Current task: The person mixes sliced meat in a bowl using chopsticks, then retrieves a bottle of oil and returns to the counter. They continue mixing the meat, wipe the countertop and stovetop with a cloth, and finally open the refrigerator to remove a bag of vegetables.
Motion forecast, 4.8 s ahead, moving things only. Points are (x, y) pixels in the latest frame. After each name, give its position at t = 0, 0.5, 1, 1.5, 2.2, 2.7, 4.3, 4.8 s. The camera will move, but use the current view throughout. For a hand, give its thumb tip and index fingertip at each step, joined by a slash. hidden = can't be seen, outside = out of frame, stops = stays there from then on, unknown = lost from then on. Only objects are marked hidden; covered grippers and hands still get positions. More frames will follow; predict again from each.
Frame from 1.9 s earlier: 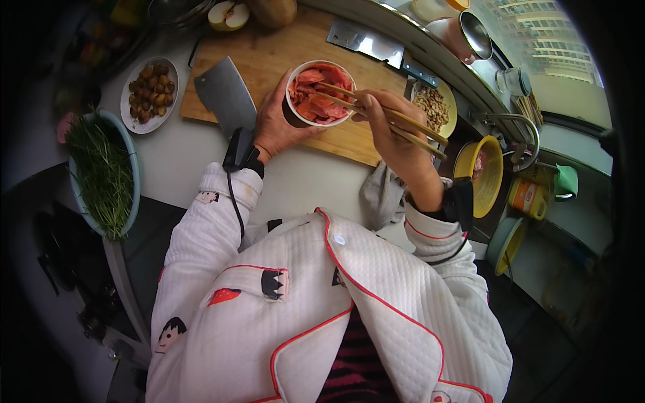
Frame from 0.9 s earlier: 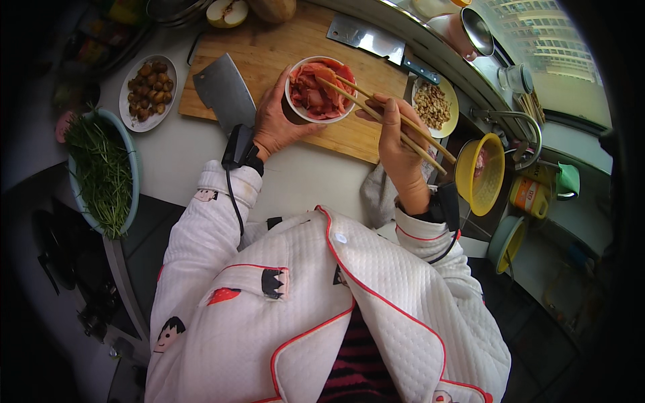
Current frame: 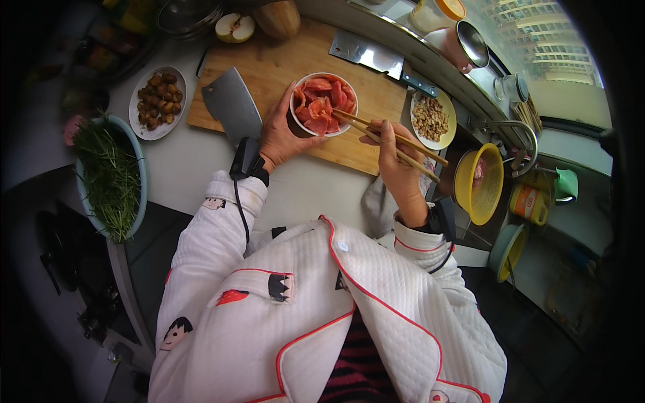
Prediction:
pair of wooden chopsticks: (391, 142) (389, 133) (384, 146) (419, 166) (404, 177) (344, 112) (180, 347) (179, 373)
left hand: (325, 139)/(295, 81) (311, 150)/(272, 101) (255, 224)/(232, 197) (110, 159)/(109, 151) (85, 149)/(81, 149) (113, 245)/(93, 243) (248, 330)/(248, 326) (246, 345)/(247, 343)
right hand: (384, 125)/(372, 122) (383, 118)/(373, 116) (376, 132)/(370, 130) (430, 159)/(417, 147) (427, 174)/(412, 159) (324, 83)/(330, 64) (188, 351)/(184, 348) (184, 377)/(183, 372)

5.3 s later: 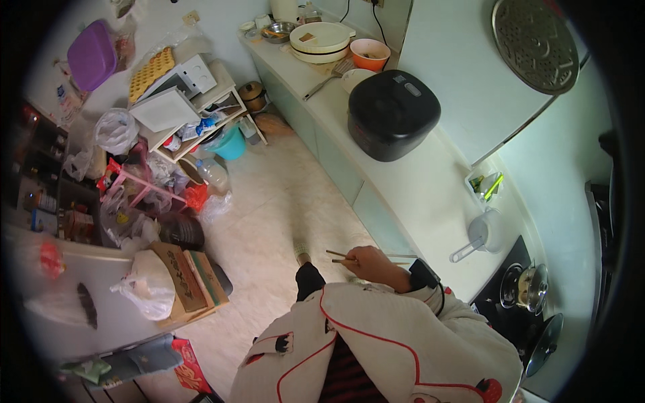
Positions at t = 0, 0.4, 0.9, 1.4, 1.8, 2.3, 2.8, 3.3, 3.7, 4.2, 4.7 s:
pair of wooden chopsticks: (363, 259) (314, 201) (295, 141) (305, 92) (328, 90) (306, 103) (298, 109) (291, 193) (291, 269) (293, 361) outside
clear bottle of oil: (310, 13) (310, 13) (310, 13) (310, 13) (310, 13) (313, 18) outside (317, 50) (353, 168) (417, 347) outside
left hand: (288, 310)/(286, 309) (244, 250)/(244, 250) (252, 187)/(254, 187) (247, 90)/(248, 86) (294, 40)/(288, 31) (318, 31)/(309, 18) (310, 5)/(306, 2) (315, 54)/(336, 42) (338, 171)/(389, 167) (392, 327)/(425, 329) outside
right hand: (343, 264)/(350, 264) (301, 204)/(310, 207) (286, 143)/(293, 147) (298, 91)/(302, 94) (319, 89)/(321, 92) (302, 99)/(298, 104) (293, 107)/(295, 109) (288, 186)/(289, 191) (293, 262)/(288, 264) (301, 356)/(295, 354) outside

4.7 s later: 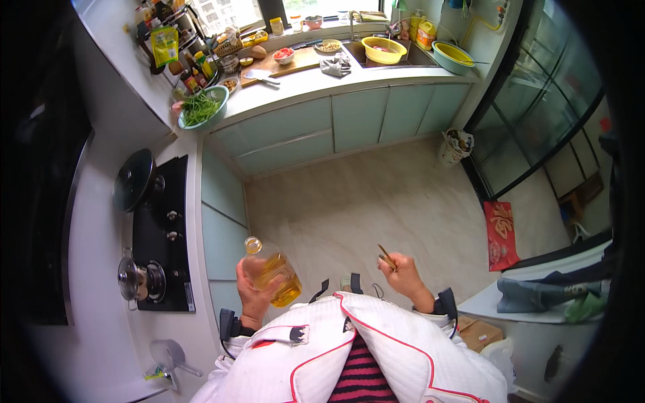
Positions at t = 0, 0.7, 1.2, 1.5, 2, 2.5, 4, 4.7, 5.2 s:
pair of wooden chopsticks: (388, 259) (370, 137) (360, 92) (349, 65) (338, 56) (328, 54) (323, 53) (323, 52) (315, 45)
clear bottle of oil: (271, 274) (272, 119) (272, 72) (274, 58) (273, 52) (274, 50) (256, 40) (199, 76) (198, 92)
left hand: (282, 279)/(255, 255) (279, 139)/(262, 129) (275, 86)/(264, 81) (275, 72)/(266, 69) (274, 66)/(268, 68) (274, 67)/(267, 70) (265, 60)/(247, 62) (202, 86)/(187, 86) (200, 106)/(185, 103)
right hand: (381, 264)/(385, 267) (365, 141)/(367, 143) (355, 94)/(358, 97) (343, 67)/(347, 70) (332, 58)/(336, 59) (324, 56)/(326, 57) (318, 56)/(320, 60) (316, 56)/(318, 60) (311, 44)/(309, 52)

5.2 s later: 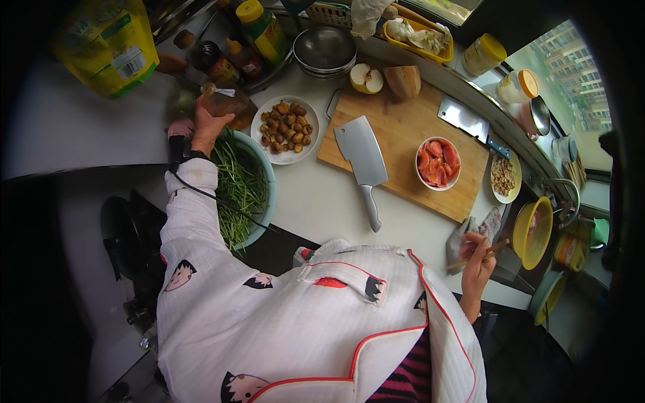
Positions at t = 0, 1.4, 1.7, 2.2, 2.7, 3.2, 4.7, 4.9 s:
pair of wooden chopsticks: (482, 255) (478, 217) (478, 223) (477, 226) (474, 230) (475, 230) (473, 207) (469, 199)
left hand: (234, 114)/(209, 92) (299, 145)/(290, 147) (303, 145)/(293, 145) (385, 208)/(384, 181) (374, 379)/(400, 385) (382, 366)/(393, 376) (421, 192)/(424, 131) (423, 193)/(426, 135)
right hand: (483, 240)/(468, 238) (493, 216)/(481, 209) (493, 223)/(482, 215) (491, 225)/(480, 218) (489, 229)/(478, 221) (488, 228)/(478, 220) (475, 194)/(472, 192) (466, 182)/(465, 182)

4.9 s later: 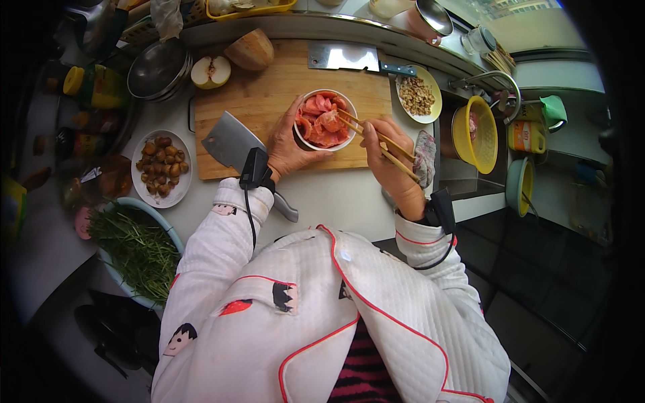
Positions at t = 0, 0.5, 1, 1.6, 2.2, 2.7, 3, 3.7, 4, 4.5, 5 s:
pair of wooden chopsticks: (379, 144) (384, 137) (372, 134) (381, 146) (366, 157) (350, 157) (399, 126) (373, 121) (386, 135) (392, 135) (399, 143)
right hand: (367, 127)/(366, 127) (375, 121)/(368, 121) (362, 120)/(357, 119) (369, 130)/(361, 130) (356, 139)/(353, 138) (335, 142)/(335, 142) (390, 108)/(380, 107) (360, 106)/(358, 106) (376, 121)/(369, 123) (380, 120)/(373, 120) (390, 129)/(378, 131)

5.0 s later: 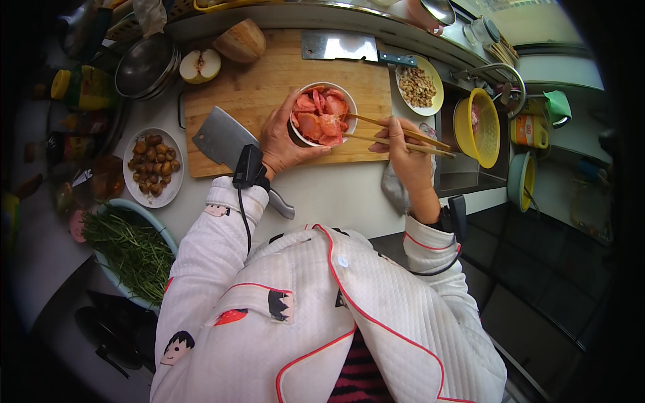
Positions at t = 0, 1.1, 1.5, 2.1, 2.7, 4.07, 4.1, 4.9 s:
pair of wooden chopsticks: (399, 137) (392, 146) (381, 139) (387, 146) (386, 145) (397, 152) (397, 151) (381, 153)
right hand: (389, 122)/(377, 124) (380, 127)/(371, 125) (373, 120)/(365, 119) (380, 126)/(370, 124) (373, 127)/(363, 127) (391, 132)/(378, 133) (391, 133)/(379, 133) (369, 132)/(363, 130)

